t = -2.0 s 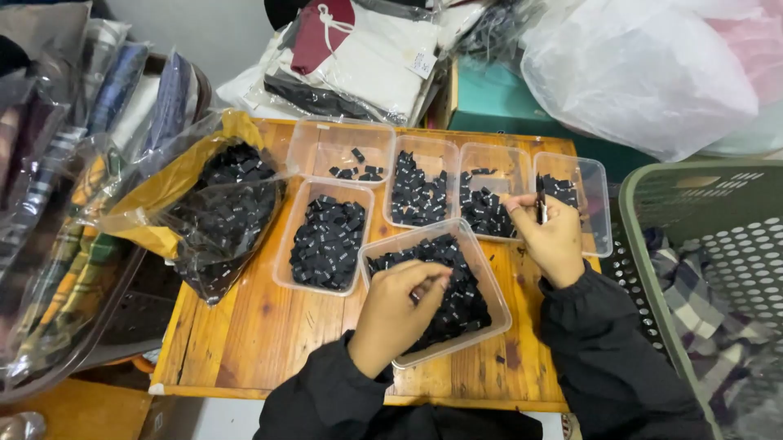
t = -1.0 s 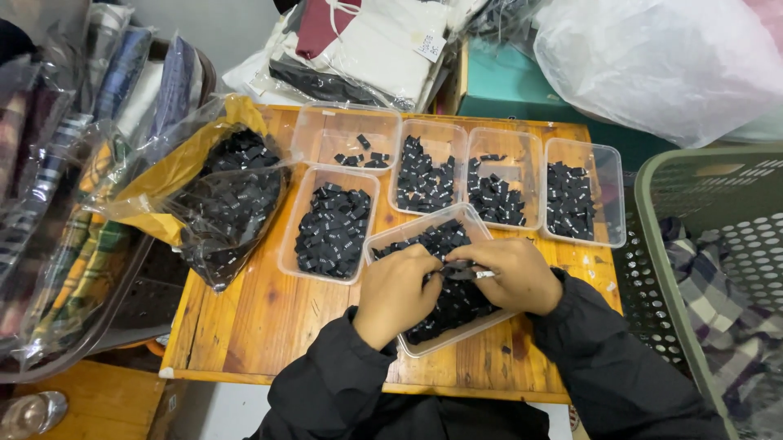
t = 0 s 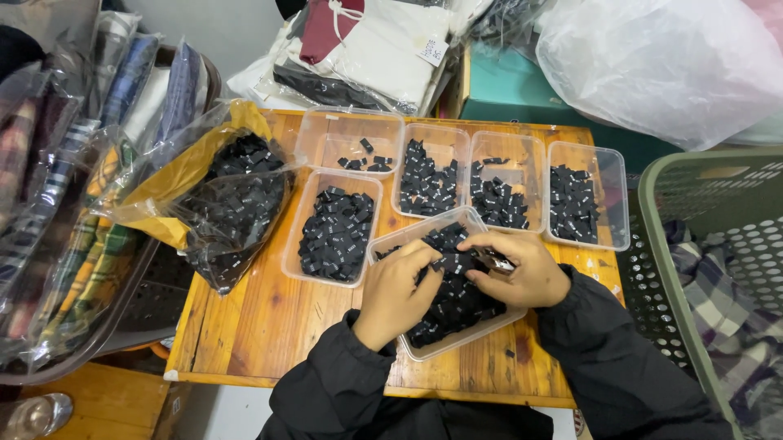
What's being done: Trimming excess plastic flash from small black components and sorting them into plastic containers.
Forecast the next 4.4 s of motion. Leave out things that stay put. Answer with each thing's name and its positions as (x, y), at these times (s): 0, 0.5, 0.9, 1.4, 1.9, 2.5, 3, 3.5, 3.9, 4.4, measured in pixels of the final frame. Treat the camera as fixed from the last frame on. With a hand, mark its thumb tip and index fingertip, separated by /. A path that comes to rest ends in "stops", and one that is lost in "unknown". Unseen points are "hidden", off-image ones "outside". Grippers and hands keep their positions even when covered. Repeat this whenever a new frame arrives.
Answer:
small black thread snips: (493, 259) (494, 258) (499, 272) (489, 291) (496, 243) (490, 246) (489, 259) stops
left hand: (441, 266)/(444, 269) (431, 269)/(439, 262) (429, 269)/(437, 260) (437, 279)/(445, 271) (437, 277)/(440, 275) (432, 258)/(429, 280) (436, 256)/(437, 270) (443, 264)/(450, 265) stops
right hand: (464, 269)/(458, 247) (466, 260)/(468, 258) (465, 276)/(470, 275) (457, 276)/(457, 280) (477, 243)/(486, 248) (472, 248)/(485, 251) (463, 270)/(458, 237) (458, 268)/(447, 241) (459, 263)/(461, 256) (461, 263)/(463, 253)

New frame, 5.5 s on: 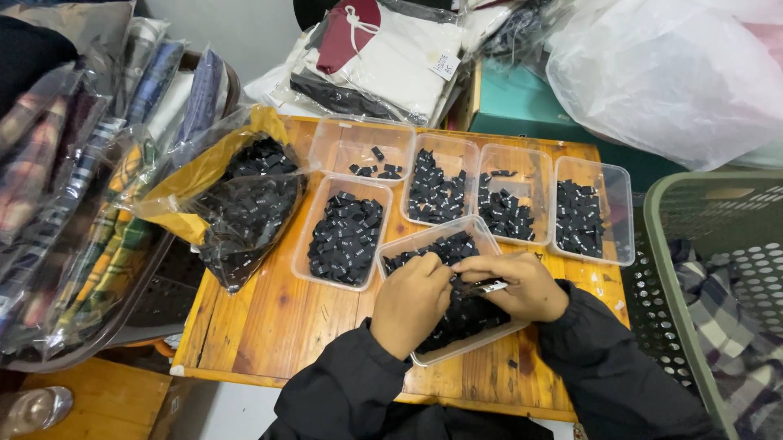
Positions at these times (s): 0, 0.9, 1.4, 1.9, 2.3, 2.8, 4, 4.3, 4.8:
small black thread snips: (486, 286) (490, 285) (507, 264) (520, 252) (518, 246) (535, 241) (514, 244) (512, 250) (478, 249)
handful of small black pieces: hidden (466, 287) (467, 274) (469, 268) (452, 262) (448, 271) (434, 268) (437, 268) (424, 259)
small black tag piece: hidden hidden hidden hidden (477, 258) (486, 255) (476, 258) (478, 260) (463, 243)
left hand: (441, 278)/(442, 281) (439, 234)/(488, 252) (472, 258)/(492, 247) (474, 262)/(492, 254) (471, 260)/(477, 251) (461, 246)/(460, 278) (473, 258)/(475, 255) (482, 263)/(476, 256) (462, 246)/(463, 243)
right hand: (467, 283)/(457, 269) (476, 279)/(469, 278) (490, 260)/(482, 243) (484, 247)/(477, 222) (480, 259)/(481, 248) (497, 247)/(499, 245) (488, 246)/(479, 241) (474, 255)/(477, 246) (490, 249)/(470, 272)

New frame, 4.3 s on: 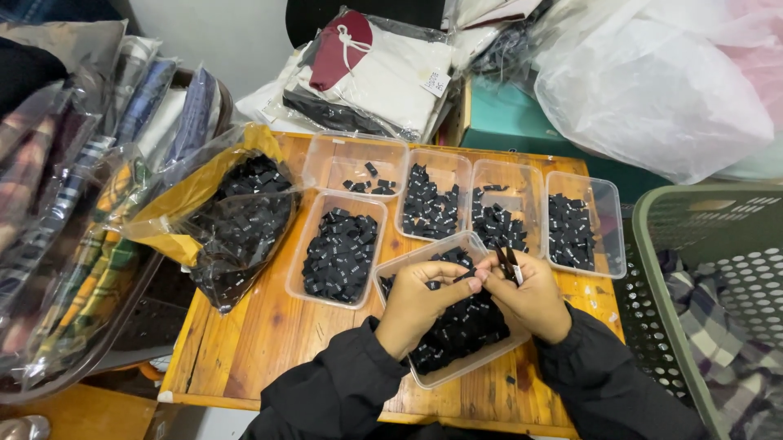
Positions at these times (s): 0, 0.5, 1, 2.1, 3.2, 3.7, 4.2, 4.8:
small black thread snips: (509, 265) (476, 266) (477, 273) (478, 268) (478, 268) (476, 271) (494, 264) (490, 259)
small black tag piece: (476, 276) (461, 260) (464, 264) (466, 259) (466, 261) (467, 263) (467, 268) (474, 274)
left hand: (481, 279)/(474, 272) (460, 263)/(461, 260) (463, 268)/(463, 263) (467, 264)/(467, 259) (466, 266)/(466, 263) (469, 268)/(468, 262) (461, 271)/(469, 267) (475, 273)/(476, 270)
right hand: (472, 271)/(474, 263) (488, 265)/(468, 289) (484, 269)/(473, 300) (488, 261)/(480, 296) (487, 262)/(483, 297) (485, 260)/(483, 297) (474, 271)/(467, 259) (480, 268)/(472, 272)

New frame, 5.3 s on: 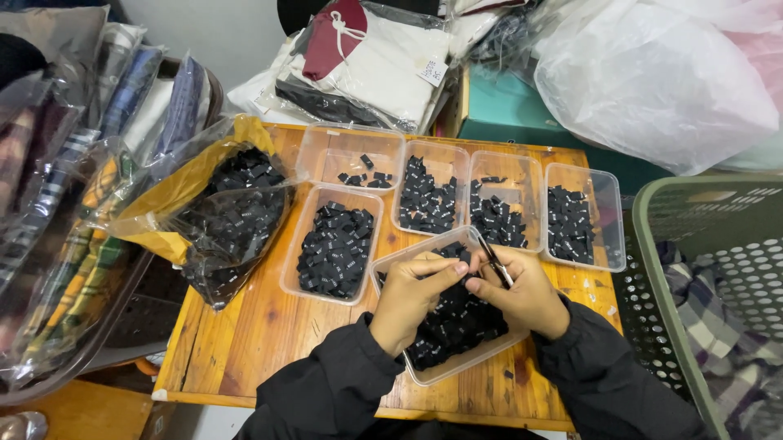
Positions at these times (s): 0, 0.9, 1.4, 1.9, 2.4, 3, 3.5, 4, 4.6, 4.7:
small black thread snips: (494, 262) (501, 249) (494, 259) (497, 257) (474, 261) stops
left hand: (469, 265)/(467, 257) (468, 271)/(466, 265) (474, 275)/(470, 265) (459, 265)/(456, 258) (456, 253)/(458, 249) (462, 260)/(462, 253) stops
right hand: (464, 282)/(466, 264) (486, 257)/(474, 256) (467, 264)/(467, 261) (474, 264)/(472, 262) (486, 258)/(459, 285) (487, 257)/(471, 294) (484, 258)/(473, 297) (484, 259)/(478, 300) stops

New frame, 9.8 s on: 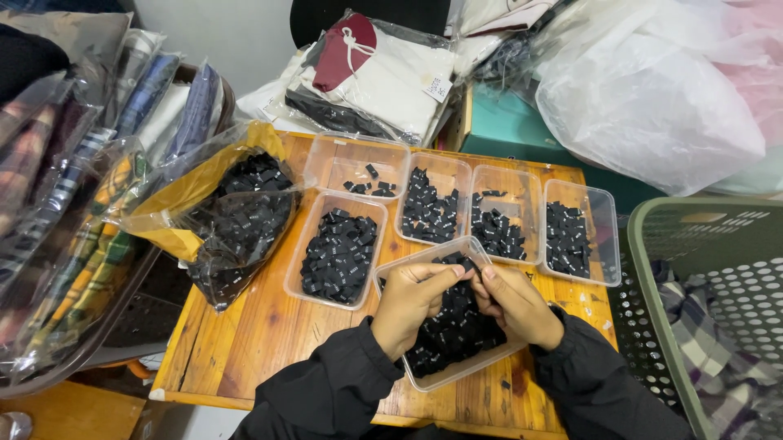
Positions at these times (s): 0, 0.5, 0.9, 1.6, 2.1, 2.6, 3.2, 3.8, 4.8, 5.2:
small black thread snips: (478, 268) (489, 256) (490, 261) (556, 230) (490, 292) (501, 284) (500, 292) (503, 273) (495, 271) (496, 269)
handful of small black pieces: hidden hidden (434, 284) (444, 286) (452, 292) (445, 291) (439, 290) stops
small black tag piece: (466, 264) (462, 267) (475, 279) hidden hidden hidden hidden hidden hidden hidden
left hand: (463, 270)/(467, 268) (455, 266)/(468, 274) (471, 280)/(473, 275) (435, 251)/(476, 262) (432, 247)/(482, 255) (448, 263)/(474, 274) (474, 292)/(475, 289) (476, 300)/(476, 301) (472, 306)/(472, 306) (479, 296)/(483, 297)
right hand: (486, 265)/(484, 304) (488, 265)/(479, 268) (481, 268)/(475, 264) (534, 225)/(525, 225) (464, 295)/(462, 277) (477, 282)/(506, 301) (473, 299)/(482, 308) (479, 287)/(475, 288) (477, 281)/(475, 291) (479, 280)/(479, 294)

